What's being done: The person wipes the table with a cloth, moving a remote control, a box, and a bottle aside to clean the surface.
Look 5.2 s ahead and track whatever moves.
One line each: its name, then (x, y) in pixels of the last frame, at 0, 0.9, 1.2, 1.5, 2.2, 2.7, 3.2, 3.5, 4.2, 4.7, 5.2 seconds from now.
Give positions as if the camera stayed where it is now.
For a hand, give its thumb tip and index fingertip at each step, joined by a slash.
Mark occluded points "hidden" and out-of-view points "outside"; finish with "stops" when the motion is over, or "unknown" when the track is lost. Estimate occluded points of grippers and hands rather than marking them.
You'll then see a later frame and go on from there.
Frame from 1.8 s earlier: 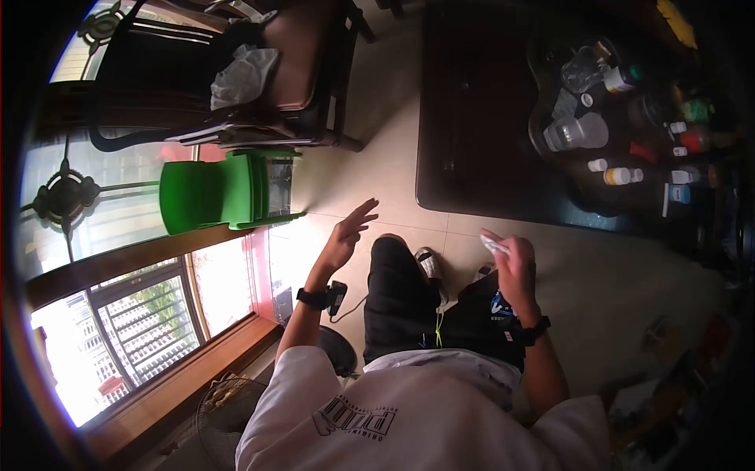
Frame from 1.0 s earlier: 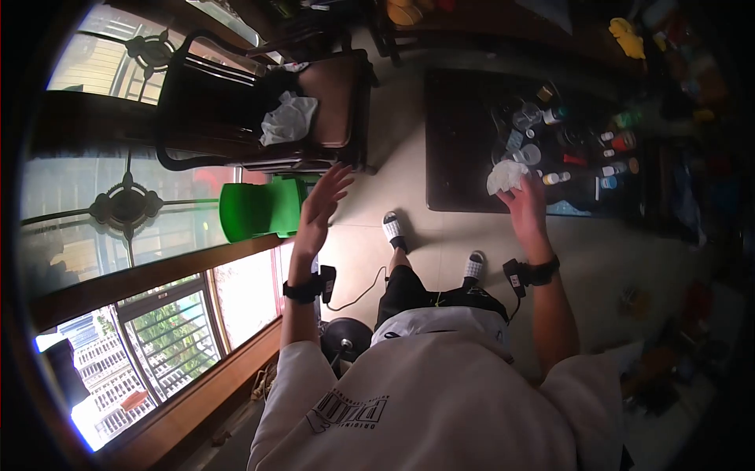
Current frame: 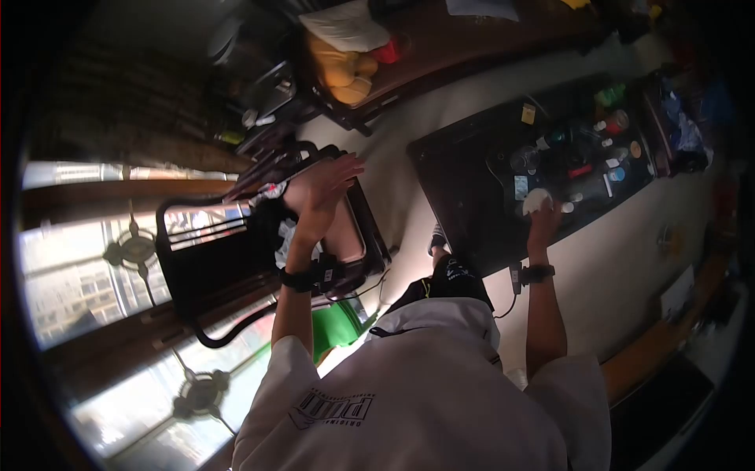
white cloth: (537, 201) (516, 255) (497, 245) (495, 248) (485, 247) (469, 202) (484, 260) (500, 261) (475, 190) (506, 247) (499, 222)
left hand: (349, 188)/(352, 158) (465, 76)/(477, 75) (438, 100)/(448, 98) (429, 113)/(439, 110) (414, 126)/(427, 123) (435, 147)/(449, 144) (445, 135)/(447, 130) (442, 129)/(438, 134) (442, 129)/(441, 139) unknown
right hand: (547, 198)/(546, 195) (523, 260)/(522, 264) (502, 246)/(501, 253) (497, 251)/(499, 255) (482, 247)/(486, 250) (456, 198)/(469, 196) (486, 261)/(488, 264) (499, 257)/(505, 262) (469, 191)/(478, 182) (501, 252)/(510, 248) (494, 229)/(503, 220)

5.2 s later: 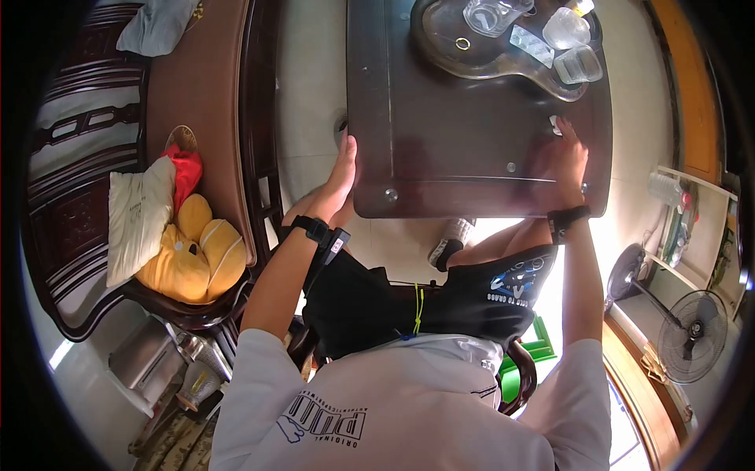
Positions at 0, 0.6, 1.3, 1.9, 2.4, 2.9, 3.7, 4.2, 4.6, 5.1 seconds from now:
white cloth: (557, 125) (677, 215) (621, 459) hidden hidden (606, 125) (431, 113) (557, 107) (536, 104) (381, 107)
left hand: (349, 135)/(348, 135) (344, 169)/(344, 153) (340, 231)/(353, 215) (354, 220)/(363, 202) (347, 225)/(350, 203) (359, 160)/(355, 138) (362, 146)/(356, 123) (359, 145)/(346, 120) (353, 159)/(346, 123) (353, 160)/(347, 121)
right hand: (563, 141)/(558, 118) (680, 228)/(680, 203) (628, 455)/(635, 448) unknown

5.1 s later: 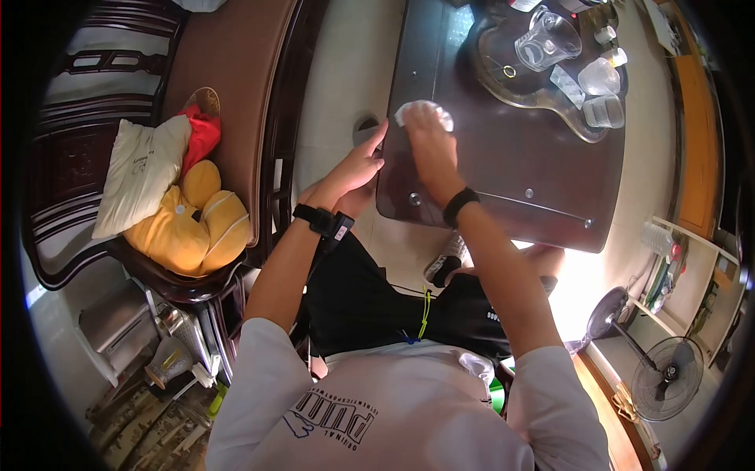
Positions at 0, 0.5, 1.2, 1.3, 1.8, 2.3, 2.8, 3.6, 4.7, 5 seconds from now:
white cloth: (423, 113) (441, 69) (386, 163) (386, 192) (433, 61) (382, 136) (437, 131) (427, 93) (619, 171) (582, 168)
left hand: (385, 158)/(386, 119) (367, 168)/(376, 144) (356, 158)/(366, 146) (356, 158)/(365, 146) (356, 156)/(366, 145) (357, 154)/(367, 144) (359, 156)/(367, 148) (363, 152)/(373, 146) (364, 151)/(372, 143) (368, 148)/(376, 140)
right hand: (421, 132)/(416, 111) (447, 85)/(437, 70) (410, 183)/(386, 165) (408, 204)/(384, 191) (447, 74)/(429, 54) (390, 155)/(375, 139) (443, 154)/(436, 137) (387, 136)/(404, 89) (603, 168)/(616, 161) (548, 177)/(570, 155)

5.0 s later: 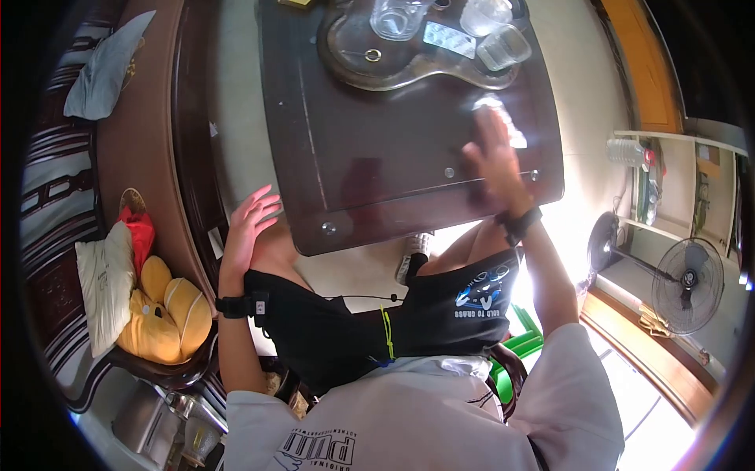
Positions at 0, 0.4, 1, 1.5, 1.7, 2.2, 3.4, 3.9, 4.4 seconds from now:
white cloth: (500, 120) (531, 94) (551, 116) (545, 189) (550, 174) (550, 90) (517, 109) (396, 119) (548, 97)
right hand: (464, 146)/(480, 112) (505, 112)/(508, 84) (539, 139)/(540, 110) (528, 227)/(535, 191) (532, 206)/(539, 172) (525, 100)/(538, 76) (464, 102)/(500, 84) (370, 168)/(375, 119) (521, 102)/(536, 82)

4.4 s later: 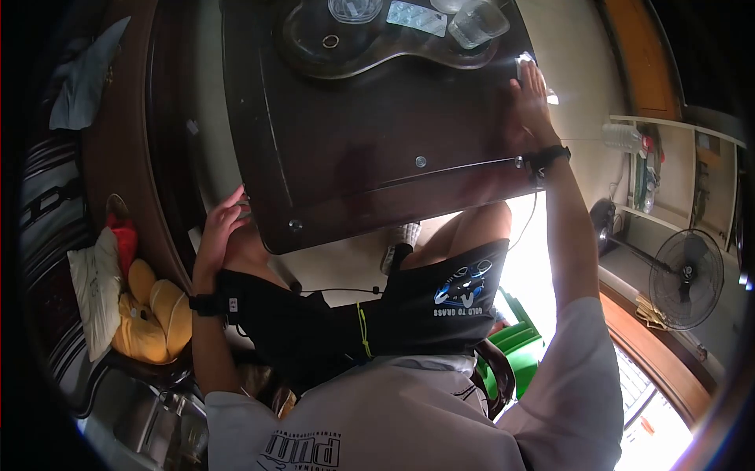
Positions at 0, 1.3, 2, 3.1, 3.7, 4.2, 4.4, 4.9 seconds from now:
white cloth: (534, 78) (448, 84) (286, 103) (257, 162) (261, 163) (309, 97) (279, 115) (349, 150)
left hand: (238, 206)/(243, 186) (242, 210)/(243, 183) (157, 194)/(141, 152) (140, 139)/(137, 89) (197, 164)/(187, 124) (211, 161)/(200, 125) stops
right hand: (504, 83)/(520, 61) (412, 103)/(431, 68) (247, 146)/(267, 97) (263, 215)/(242, 171) (259, 226)/(243, 176) (283, 159)/(279, 111) (241, 183)/(248, 123) (325, 222)/(328, 154)

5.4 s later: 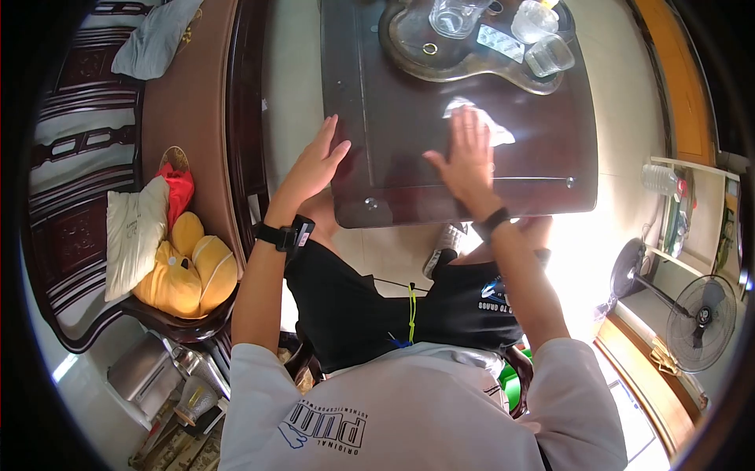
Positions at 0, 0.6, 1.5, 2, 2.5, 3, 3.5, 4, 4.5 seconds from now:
white cloth: (479, 121) (527, 144) (511, 173) (594, 126) (564, 167) (538, 113) (385, 195) (469, 181) (393, 195)
right hand: (424, 152)/(459, 110) (494, 185)/(510, 143) (481, 218)/(497, 173) (569, 116)/(590, 107) (537, 203)/(550, 163) (495, 115)/(525, 95) (363, 244)/(365, 201) (429, 202)/(452, 168) (378, 225)/(372, 200)

